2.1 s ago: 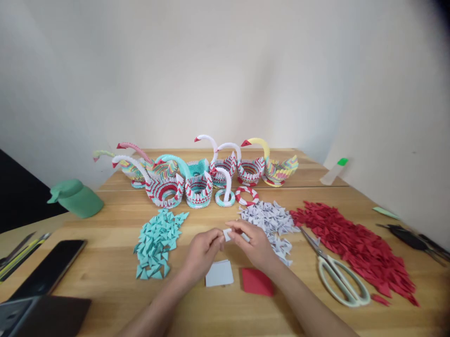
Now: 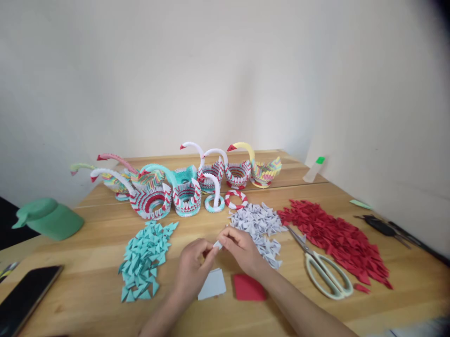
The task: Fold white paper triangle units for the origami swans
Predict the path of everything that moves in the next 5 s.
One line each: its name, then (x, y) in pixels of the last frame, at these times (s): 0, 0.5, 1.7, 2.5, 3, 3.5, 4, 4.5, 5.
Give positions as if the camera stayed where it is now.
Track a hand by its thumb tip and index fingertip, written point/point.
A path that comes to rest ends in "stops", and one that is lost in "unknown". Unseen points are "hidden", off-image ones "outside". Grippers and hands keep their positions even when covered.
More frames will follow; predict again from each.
small folded white paper piece: (218, 245) (216, 239) (214, 240) (208, 235) (211, 238) (211, 238) (213, 235) (214, 240) (213, 243)
left hand: (216, 246)/(213, 258) (209, 240)/(210, 250) (210, 238)/(212, 243) (209, 241)/(211, 249) (212, 245)/(214, 253) (212, 244)/(214, 253) (213, 241)/(210, 247) stops
right hand: (221, 237)/(221, 246) (217, 240)/(219, 245) (222, 242)/(213, 247) (219, 240)/(216, 242) (220, 237)/(221, 240) (220, 238)/(217, 237) (217, 242)/(213, 233) (219, 239)/(217, 240) (219, 240)/(215, 238)

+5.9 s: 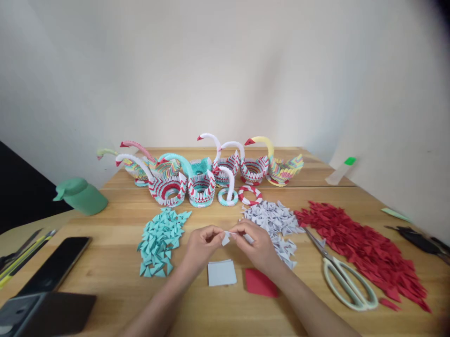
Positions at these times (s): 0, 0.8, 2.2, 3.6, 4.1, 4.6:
small folded white paper piece: (226, 238) (225, 241) (227, 242) (230, 230) (230, 227) (229, 220)
left hand: (225, 234)/(226, 240) (226, 232)/(225, 240) (228, 234)/(225, 241) (230, 238)/(227, 245) (223, 217)/(229, 231) (230, 223)/(227, 228)
right hand: (233, 233)/(231, 237) (235, 236)/(226, 237) (233, 231)/(233, 241) (233, 232)/(235, 239) (240, 225)/(238, 229) (238, 219)/(232, 219)

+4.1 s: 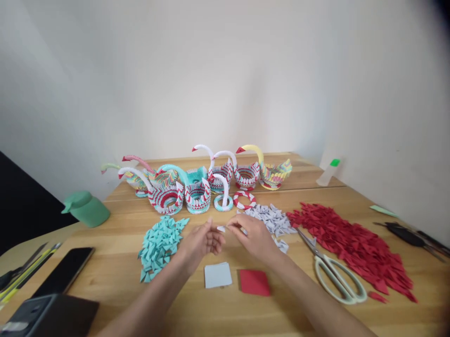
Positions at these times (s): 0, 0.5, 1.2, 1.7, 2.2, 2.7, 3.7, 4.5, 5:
small folded white paper piece: (221, 228) (221, 223) (221, 232) (220, 232) (216, 237) (218, 241) (220, 234) (225, 233) (227, 235)
left hand: (215, 219)/(222, 233) (221, 225)/(220, 230) (220, 229)/(222, 238) (223, 230)/(221, 239) (217, 230)/(217, 240) (221, 233)/(220, 244) (220, 235)/(221, 242) (220, 236)/(219, 246) (223, 241)/(225, 245)
right hand: (231, 226)/(230, 230) (228, 221)/(224, 221) (226, 229)/(224, 234) (224, 233)/(229, 239) (228, 235)/(222, 235) (229, 237)/(223, 240) (226, 233)/(224, 230) (226, 232)/(227, 236) (227, 232)/(234, 240)

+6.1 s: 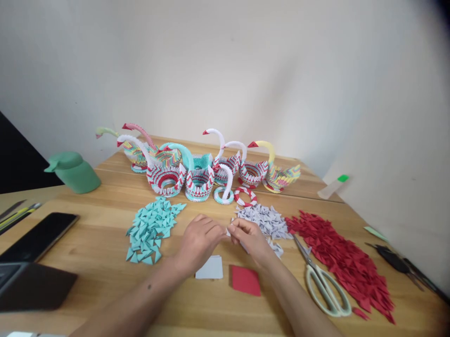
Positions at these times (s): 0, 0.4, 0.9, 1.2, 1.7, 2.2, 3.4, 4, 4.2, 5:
small folded white paper piece: (229, 231) (227, 229) (227, 226) (229, 224) (225, 222) (223, 223) (224, 230) (224, 224) stops
left hand: (227, 234)/(221, 238) (227, 230)/(222, 234) (223, 225)/(215, 232) (227, 229)/(222, 234) (225, 227)/(220, 231) (223, 226)/(219, 231) (225, 226)/(223, 228) (224, 223)/(219, 221) (225, 225)/(222, 224) (220, 226)/(224, 227)
right hand: (228, 225)/(232, 237) (229, 227)/(232, 240) (230, 229)/(226, 236) (229, 228)/(231, 235) (232, 223)/(230, 230) (230, 225)/(227, 232) (228, 224)/(228, 228) (228, 227)/(224, 222) stops

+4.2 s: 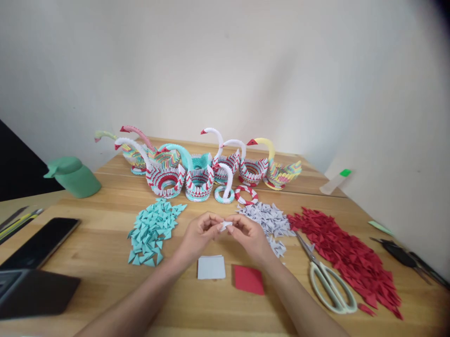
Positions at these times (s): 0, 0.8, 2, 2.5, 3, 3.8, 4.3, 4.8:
left hand: (225, 225)/(223, 224) (221, 226)/(224, 227) (219, 230)/(229, 220) (219, 226)/(221, 214) (219, 228)/(222, 214) (219, 228)/(223, 214) stops

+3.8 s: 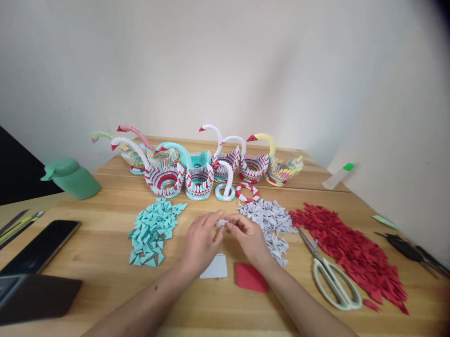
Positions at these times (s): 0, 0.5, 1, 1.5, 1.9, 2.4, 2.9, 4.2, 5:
left hand: (219, 226)/(223, 213) (220, 225)/(224, 213) (222, 227)/(227, 213) (226, 225)/(230, 222) (222, 222)/(226, 226) (222, 224)/(225, 230) (223, 223)/(222, 232) (220, 218)/(221, 225) (226, 228)/(226, 232)
right hand: (228, 223)/(225, 221) (228, 223)/(225, 220) (229, 224)/(225, 217) (232, 222)/(227, 210) (227, 225)/(223, 215) (227, 226)/(225, 221) (227, 222)/(225, 223) (228, 222)/(226, 224) (235, 220)/(229, 217)

